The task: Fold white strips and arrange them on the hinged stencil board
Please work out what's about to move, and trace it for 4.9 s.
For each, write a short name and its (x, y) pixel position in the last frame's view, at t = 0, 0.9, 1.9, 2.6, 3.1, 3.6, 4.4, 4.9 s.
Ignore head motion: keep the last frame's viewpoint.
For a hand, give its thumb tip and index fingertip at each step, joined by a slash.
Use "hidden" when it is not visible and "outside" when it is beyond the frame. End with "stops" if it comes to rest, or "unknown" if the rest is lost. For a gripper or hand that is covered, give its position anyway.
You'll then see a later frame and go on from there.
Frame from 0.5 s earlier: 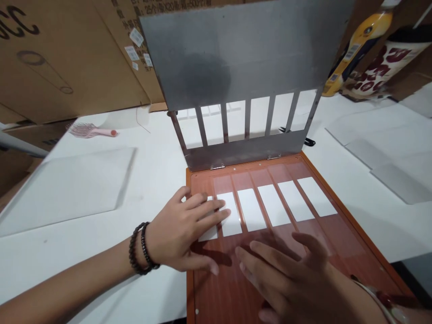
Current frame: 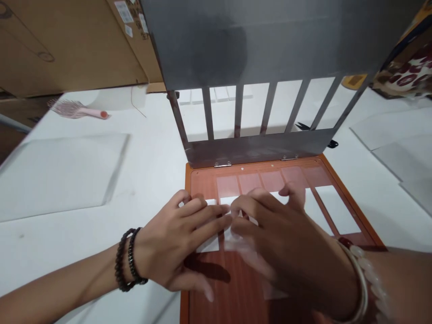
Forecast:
white strip with clear plastic wrap: (234, 223) (232, 224) (232, 221) (232, 222) (233, 223) (233, 224) (237, 225) (271, 228)
left hand: (226, 298)/(233, 222) (212, 312)/(236, 238) (215, 287)/(235, 235) (217, 287)/(236, 233) (218, 287)/(236, 234) (234, 277)/(242, 209) (242, 307)/(243, 219) (277, 317)/(262, 228)
right hand: (236, 223)/(232, 228) (231, 209)/(236, 217) (231, 205)/(237, 194) (252, 207)/(252, 225) unknown

